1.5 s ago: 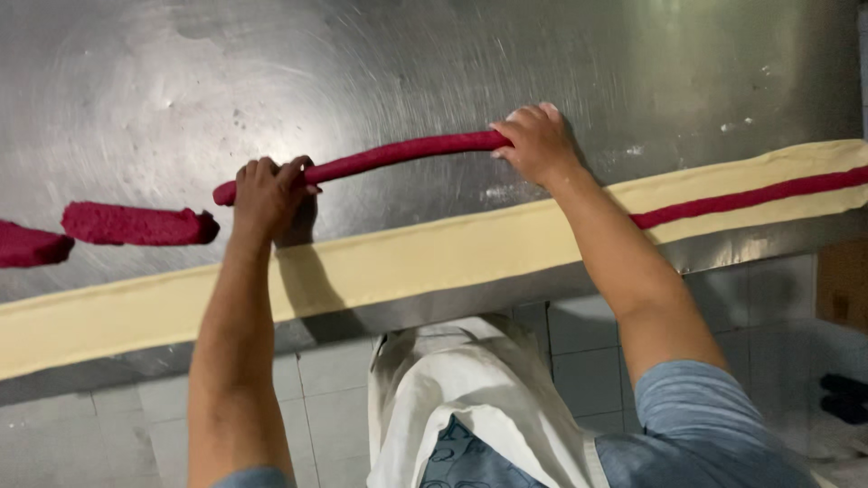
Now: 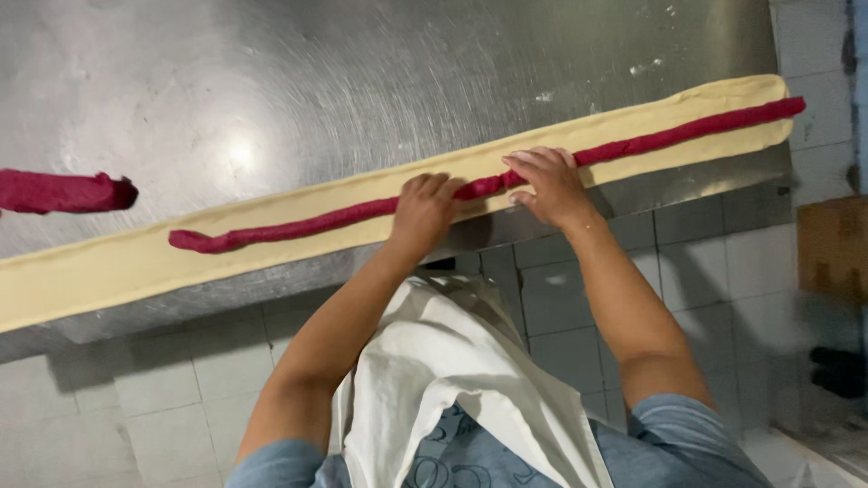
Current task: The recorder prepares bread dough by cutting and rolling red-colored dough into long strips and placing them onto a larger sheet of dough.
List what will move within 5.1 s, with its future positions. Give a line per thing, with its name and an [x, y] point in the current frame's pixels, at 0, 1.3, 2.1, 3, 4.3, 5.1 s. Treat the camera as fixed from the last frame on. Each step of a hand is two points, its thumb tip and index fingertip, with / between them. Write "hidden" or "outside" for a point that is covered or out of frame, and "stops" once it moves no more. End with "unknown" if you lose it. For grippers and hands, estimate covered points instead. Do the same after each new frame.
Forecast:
red dough strip: [339, 217] [316, 227] [304, 221] [394, 238] [434, 237] [529, 212]
oblong red dough piece: [65, 192] [65, 192] [65, 192] [65, 192] [65, 192] [200, 210]
tapered red dough piece: [0, 189] [0, 189] [0, 189] [0, 189] [0, 189] [75, 220]
left hand: [452, 203]/[459, 182] [435, 220]/[433, 198] [431, 212]/[430, 183] [279, 247]/[281, 230] [234, 246]/[217, 223] [209, 250]/[184, 185]
right hand: [512, 198]/[508, 161] [502, 204]/[506, 180] [483, 202]/[486, 180] [373, 251]/[369, 226] [339, 229]/[340, 194] [309, 232]/[314, 172]

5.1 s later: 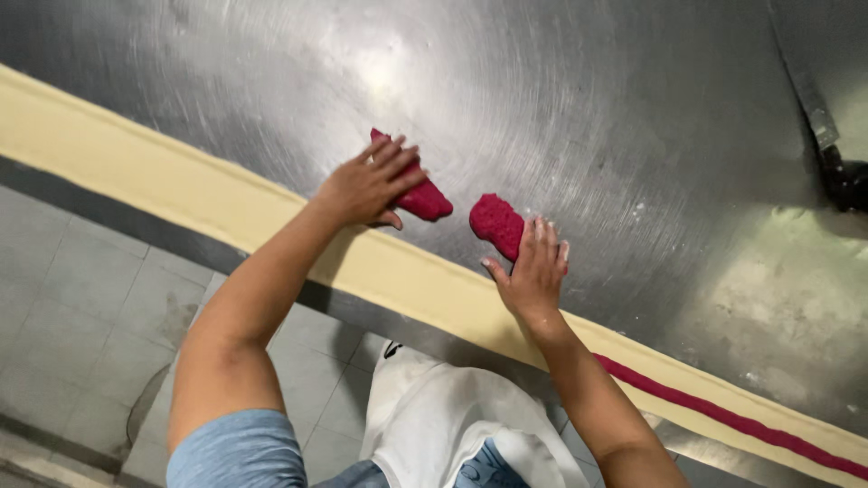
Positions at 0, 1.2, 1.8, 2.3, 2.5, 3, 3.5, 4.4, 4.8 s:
oblong red dough piece: [507, 233] [515, 182] [531, 62] [513, 112] [554, 153] [628, 180] [595, 201] [584, 180] [548, 197]
tapered red dough piece: [411, 183] [387, 47] stops
left hand: [401, 229]/[424, 168] [454, 196]/[478, 170] [503, 69]/[504, 21] [448, 169]/[451, 126] [470, 192]/[466, 161] [554, 192]/[561, 156] [469, 238]/[479, 207] [447, 153]/[426, 112] [412, 185]/[396, 149]
right hand: [486, 262]/[530, 220] [487, 230]/[503, 193] [508, 84]/[543, 57] [466, 192]/[482, 150] [501, 207]/[514, 175] [548, 205]/[581, 171] [551, 260]/[580, 230] [599, 224]/[637, 191] [562, 281]/[590, 253]

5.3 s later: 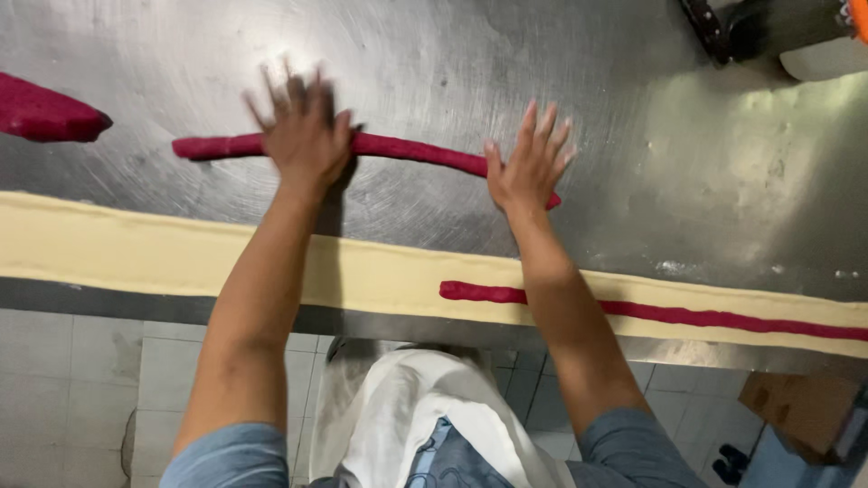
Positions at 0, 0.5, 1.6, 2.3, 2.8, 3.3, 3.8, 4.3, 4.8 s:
oblong red dough piece: [373, 145] [403, 152] [405, 208] [443, 217] [371, 278] [333, 262] [330, 258] [340, 253] [339, 267]
left hand: [349, 110]/[316, 67] [321, 97]/[260, 50] [298, 216]/[274, 176] [374, 223]/[370, 198] [296, 272]/[301, 242] [455, 283]/[465, 268] [480, 284]/[488, 266] [446, 283]/[445, 254] [385, 276]/[385, 252]
right hand: [488, 144]/[535, 103] [557, 164]/[610, 137] [399, 228]/[426, 180] [559, 247]/[570, 231] [482, 315]/[486, 281] [493, 293]/[502, 264] [492, 288]/[502, 269] [483, 296]/[496, 266] [458, 304]/[471, 269]

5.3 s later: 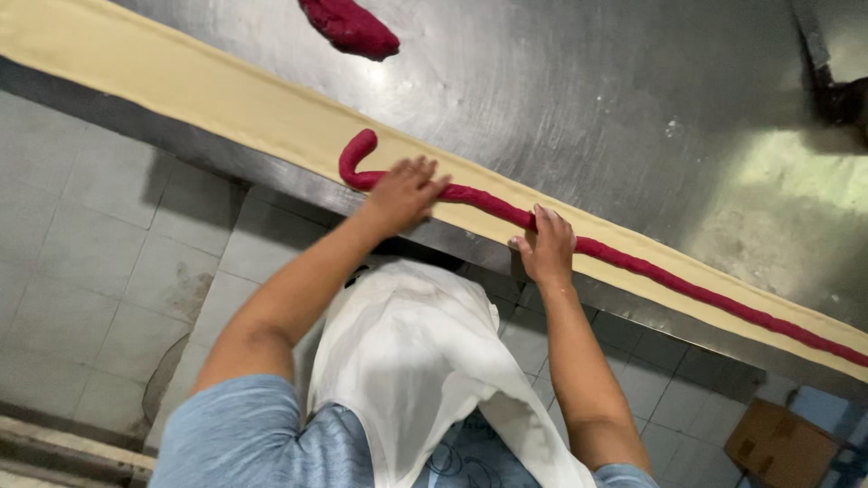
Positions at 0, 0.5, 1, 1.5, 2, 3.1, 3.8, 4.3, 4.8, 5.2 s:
oblong red dough piece: [437, 191] [459, 196] [481, 199] [480, 199] [481, 194] [507, 190] [501, 191] [543, 223] [612, 214] [612, 214]
tapered red dough piece: [349, 26] [349, 26] [349, 26] [349, 26] [349, 26] [349, 26] [349, 26] [349, 26] [349, 26] [518, 75]
left hand: [429, 215]/[450, 178] [388, 169]/[391, 159] [397, 171]/[410, 155] [406, 196]/[406, 161] [379, 173]/[379, 137] [446, 184]/[448, 149] [503, 224]/[508, 198] [430, 213]/[430, 180] [415, 189]/[401, 152] [402, 192]/[394, 167]
right hand: [514, 239]/[537, 206] [472, 212]/[482, 196] [444, 212]/[452, 184] [424, 216]/[443, 178] [418, 205]/[446, 169] [479, 210]/[509, 179] [555, 249]/[585, 226] [566, 263]/[570, 250] [472, 221]/[491, 182] [495, 113]/[519, 69]

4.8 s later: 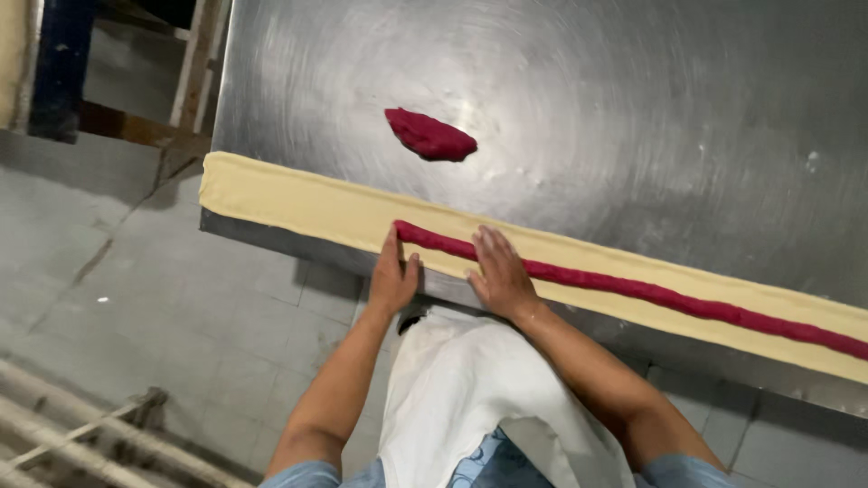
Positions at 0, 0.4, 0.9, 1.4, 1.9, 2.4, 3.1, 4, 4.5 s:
tapered red dough piece: [431, 137] [475, 138] [494, 157] [501, 119] [493, 132] [488, 171] [483, 172] [466, 148] [492, 163]
left hand: [413, 253]/[393, 223] [396, 259]/[386, 239] [491, 203]/[484, 165] [489, 102]/[496, 65] [491, 107]/[473, 67] [455, 204]/[456, 168] [440, 174]/[438, 140] [449, 130]/[433, 88] [414, 110]/[392, 71]
right hand: [467, 272]/[475, 233] [475, 165]/[487, 120] [484, 189]/[492, 153] [500, 105]/[520, 68] [514, 112]/[542, 74] [465, 190]/[480, 156] [510, 204]/[529, 166] [482, 135]/[526, 89] [555, 177]/[597, 138]

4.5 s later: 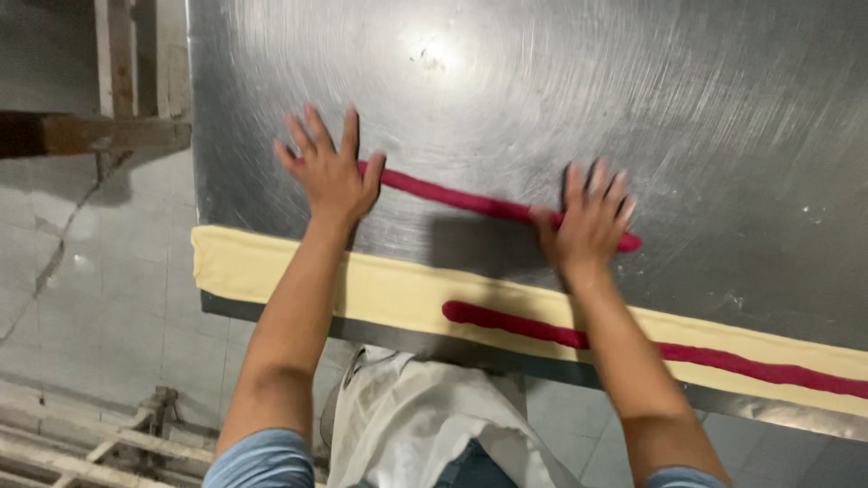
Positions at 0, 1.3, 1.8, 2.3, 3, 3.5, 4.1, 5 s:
tapered red dough piece: [468, 201] [529, 317] [572, 303] [579, 302] [591, 310] [543, 308] [515, 305] [513, 309]
left hand: [378, 150]/[349, 110] [409, 315]/[396, 277] [436, 286]/[424, 259] [433, 283]/[433, 250] [466, 297]/[472, 267] [518, 329]/[526, 303] [555, 327]/[571, 300] [604, 327]/[615, 309]
right hand: [537, 210]/[580, 167] [600, 343]/[618, 313] [477, 308]/[486, 273] [464, 291]/[470, 268] [499, 296]/[509, 275] [594, 320]/[628, 273] [605, 345]/[626, 309] [617, 337]/[628, 315]

